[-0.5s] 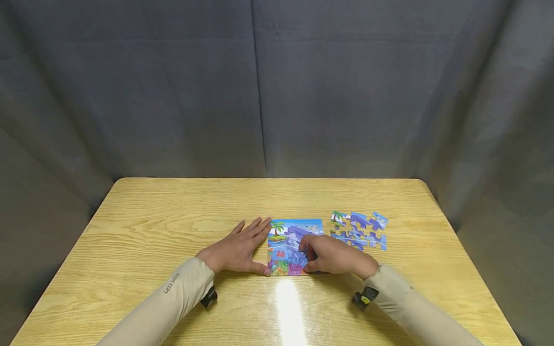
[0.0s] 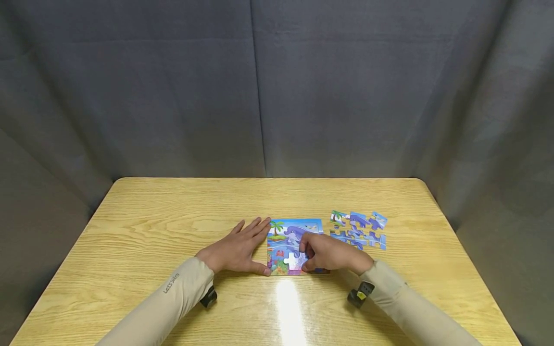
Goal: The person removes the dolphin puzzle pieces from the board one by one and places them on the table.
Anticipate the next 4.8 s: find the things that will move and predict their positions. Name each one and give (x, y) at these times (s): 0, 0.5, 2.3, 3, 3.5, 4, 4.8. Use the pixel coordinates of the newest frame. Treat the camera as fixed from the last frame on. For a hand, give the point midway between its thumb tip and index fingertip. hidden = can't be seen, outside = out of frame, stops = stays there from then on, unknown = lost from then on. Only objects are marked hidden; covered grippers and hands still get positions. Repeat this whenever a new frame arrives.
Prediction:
puzzle piece with purple coral: (296, 262) (298, 261) (363, 260) stops
right hand: (302, 255) (303, 255) (363, 250) (361, 246) (335, 247) (318, 255) (318, 253)

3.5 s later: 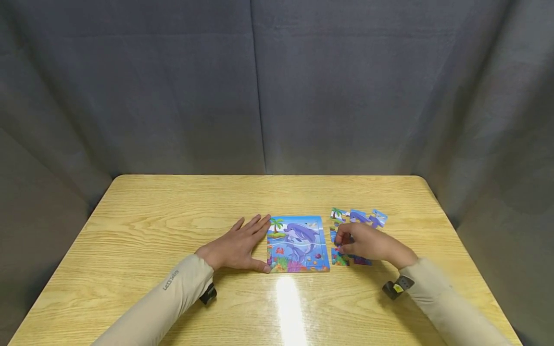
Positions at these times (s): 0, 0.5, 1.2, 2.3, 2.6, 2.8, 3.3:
blue puzzle piece with red fish: (317, 260) (317, 261) (314, 257) (368, 251) (381, 257) (386, 258) hidden
right hand: (335, 244) (318, 253) (317, 250) (371, 240) (382, 245) (385, 247) unknown

